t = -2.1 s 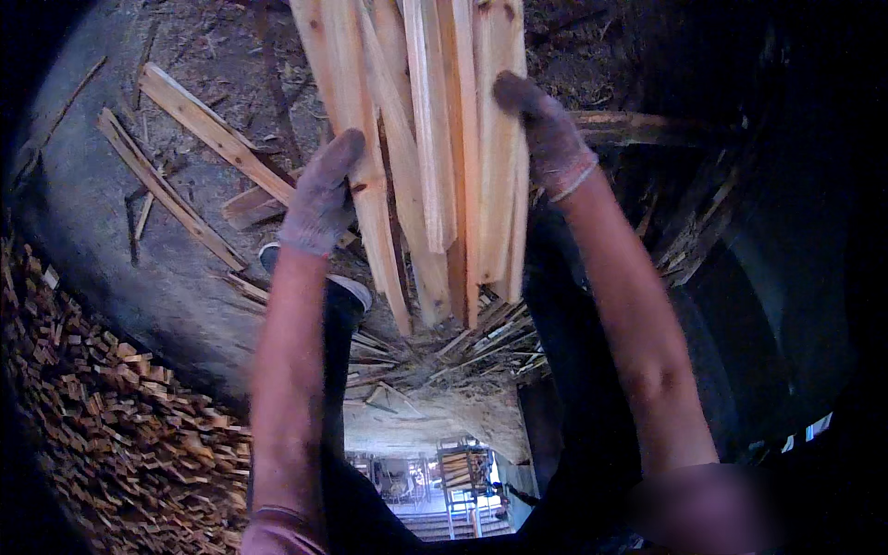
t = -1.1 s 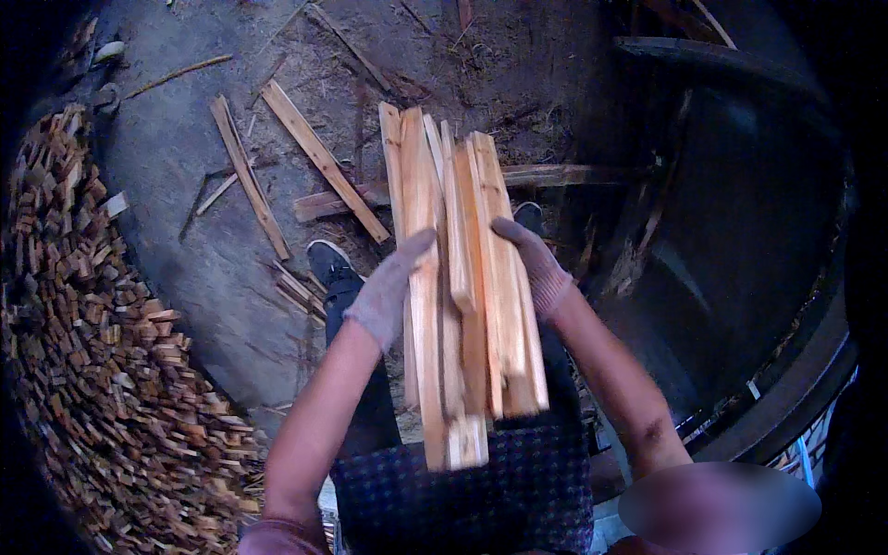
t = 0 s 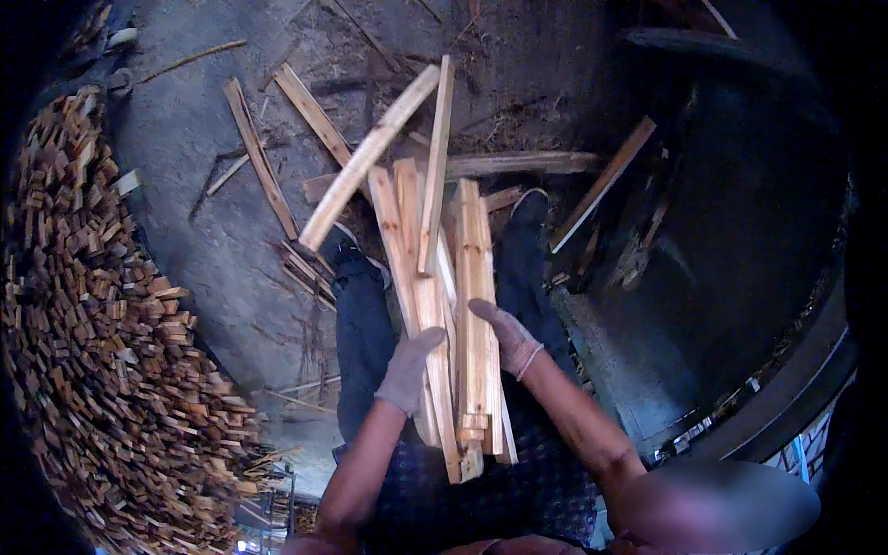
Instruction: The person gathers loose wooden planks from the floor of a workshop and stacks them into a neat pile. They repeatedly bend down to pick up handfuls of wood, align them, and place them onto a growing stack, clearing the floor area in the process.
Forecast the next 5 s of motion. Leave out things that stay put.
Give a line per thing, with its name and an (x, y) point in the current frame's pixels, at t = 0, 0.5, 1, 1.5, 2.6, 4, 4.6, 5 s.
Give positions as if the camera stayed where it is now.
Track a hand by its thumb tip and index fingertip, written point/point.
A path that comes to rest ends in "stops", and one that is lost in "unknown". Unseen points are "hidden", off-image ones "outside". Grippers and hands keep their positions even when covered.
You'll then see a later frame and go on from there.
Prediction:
bundle of narrow wooden planks: (444, 319) (504, 350) (331, 284) hidden hidden hidden hidden hidden
single long wooden plank: hidden hidden hidden hidden hidden (142, 46) (166, 51) hidden
left hand: (438, 338)/(442, 328) (484, 351)/(498, 352) (406, 376)/(418, 337) unknown
right hand: (476, 305)/(458, 311) (536, 335)/(516, 331) (461, 474)/(472, 329) unknown

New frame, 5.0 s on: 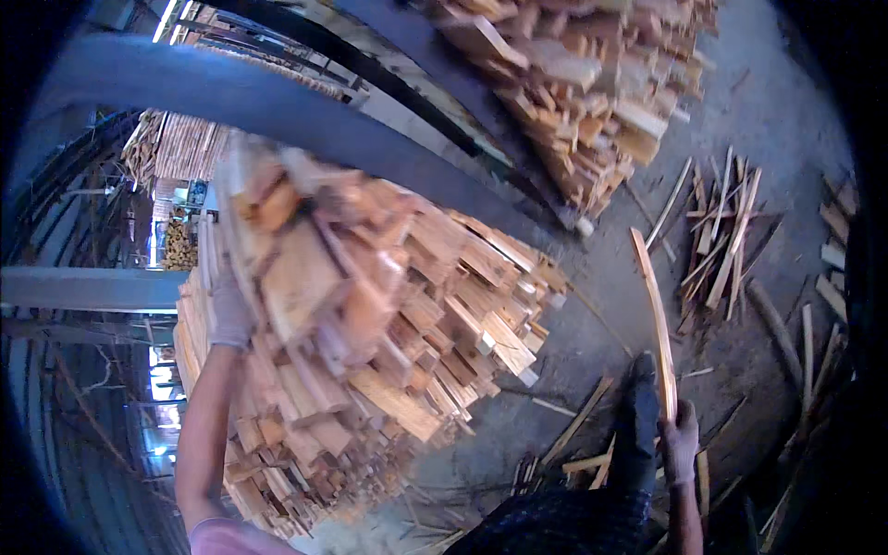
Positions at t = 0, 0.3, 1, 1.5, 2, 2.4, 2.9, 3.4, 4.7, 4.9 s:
single long wooden plank: (658, 326) (685, 176) (277, 116) hidden hidden hidden hidden hidden hidden hidden
small bunch of wooden planks: hidden hidden hidden (625, 455) (625, 455) (632, 454) (642, 448) (663, 454) (656, 504) (654, 502)
pale flat wooden plank: hidden hidden hidden (655, 541) (655, 541) (661, 522) (682, 496) hidden hidden hidden
left hand: (253, 275)/(243, 247) (274, 241)/(272, 231) (273, 213)/(276, 216) (278, 172)/(273, 155) (471, 409)/(475, 373) (579, 470)/(591, 451) (601, 472)/(599, 457) (638, 476)/(638, 458) (649, 517)/(647, 506) (649, 516)/(648, 506)
right hand: (663, 416)/(674, 398) (694, 488)/(742, 456) (480, 438)/(486, 389) outside outside (628, 552)/(640, 552) (659, 529)/(669, 527) (710, 500)/(714, 500) (650, 521)/(658, 519) (656, 512)/(658, 515)

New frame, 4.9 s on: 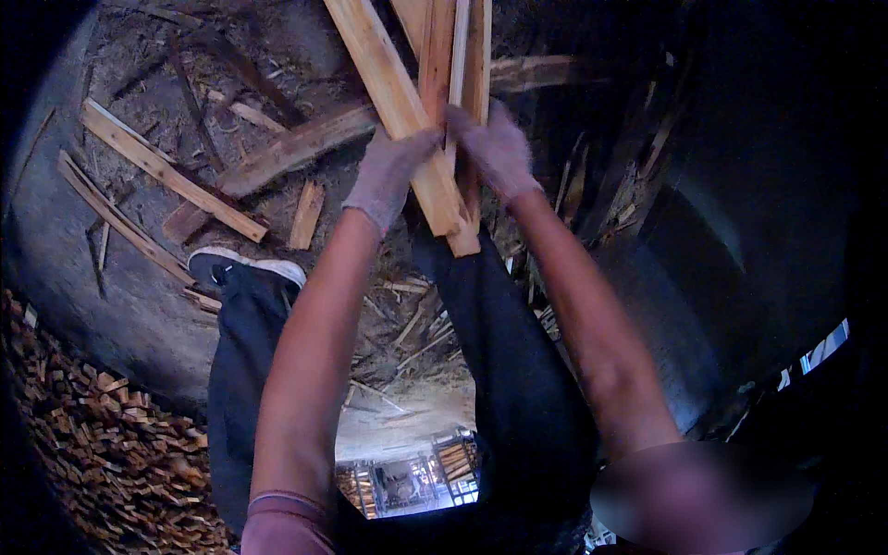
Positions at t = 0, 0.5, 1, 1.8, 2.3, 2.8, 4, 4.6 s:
small bunch of wooden planks: (423, 104) (416, 373) (350, 455) hidden hidden hidden hidden hidden
thin brown wooden slat: (122, 219) (122, 219) (122, 219) (122, 219) (122, 219) (122, 219) (122, 220) (189, 469)
knotty wooden slat: (172, 173) (172, 173) (172, 173) (172, 173) (172, 173) (172, 173) (172, 192) (217, 527)
left hand: (441, 134)/(423, 123) (457, 422)/(449, 366) (366, 483)/(394, 437) unknown
right hand: (454, 114)/(483, 114) (461, 392)/(474, 353) outside/(367, 490) unknown

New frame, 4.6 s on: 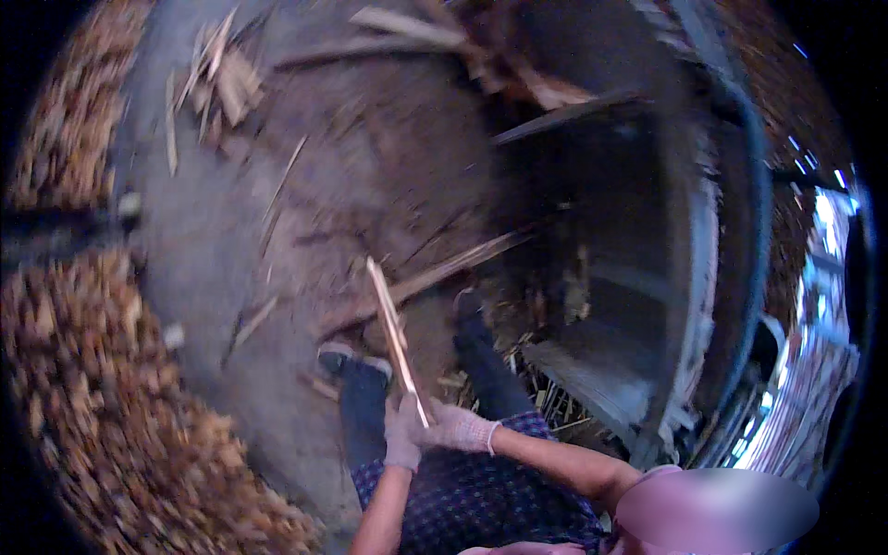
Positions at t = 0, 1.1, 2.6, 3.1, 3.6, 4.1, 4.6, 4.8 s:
thin brown wooden slat: (393, 340) (677, 513) hidden hidden hidden hidden hidden hidden
left hand: (410, 394)/(407, 389) (544, 431)/(541, 412) (237, 434)/(231, 421) (228, 352)/(220, 348) (200, 223)/(201, 227) outside/(178, 4) outside unknown
right hand: (412, 433)/(414, 406) outside (473, 390)/(481, 383) (505, 111)/(507, 121) (505, 194)/(509, 213) (433, 24)/(429, 41) outside outside

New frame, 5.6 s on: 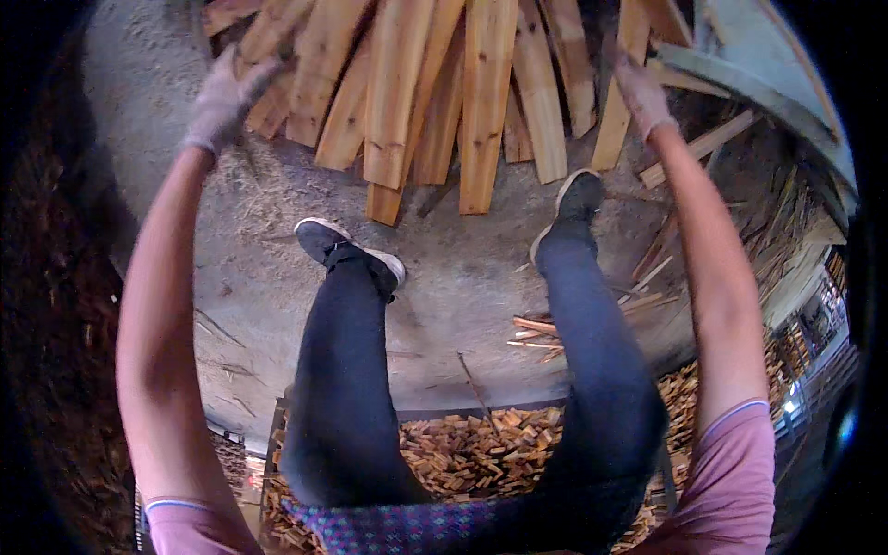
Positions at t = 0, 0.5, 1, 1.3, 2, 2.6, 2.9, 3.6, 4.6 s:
bundle of wide wooden planks: (423, 90) (421, 95) (434, 105) (435, 138) (529, 384) (513, 348) (515, 394) hidden hidden
left hand: (266, 63)/(234, 40) (302, 55)/(298, 63) (401, 119)/(385, 99) (403, 131)/(398, 119) (477, 427)/(496, 402) (464, 360)/(480, 359) (479, 499)/(501, 422) unknown
right hand: (616, 57)/(619, 57) (533, 69)/(523, 72) (509, 90)/(488, 96) (524, 103)/(496, 106) (608, 367)/(568, 368) (566, 359)/(548, 343) (606, 501)/(563, 432) unknown

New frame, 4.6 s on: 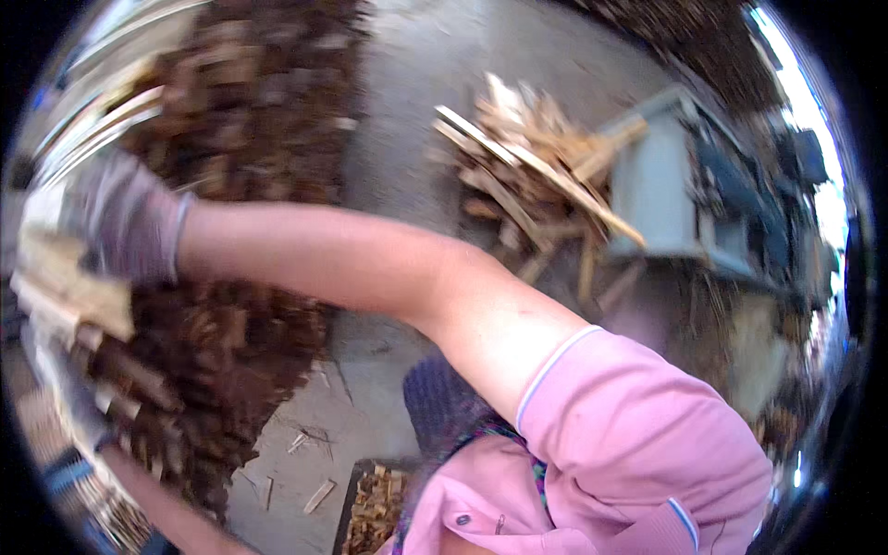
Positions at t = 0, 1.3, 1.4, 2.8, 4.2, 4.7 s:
handful of pale wooden planks: (541, 169) (533, 204) (525, 207) (552, 196) (494, 242) (493, 233)
left hand: (94, 308)/(80, 296) (567, 194)/(558, 202) (560, 188)/(554, 196) (552, 222)/(544, 225) (491, 253)/(492, 253) (515, 246)/(496, 248)
right hand: (102, 262)/(98, 222) (603, 246)/(608, 236) (597, 248)/(602, 238) (565, 186)/(566, 183) (502, 223)/(499, 235) (564, 173)/(572, 159)

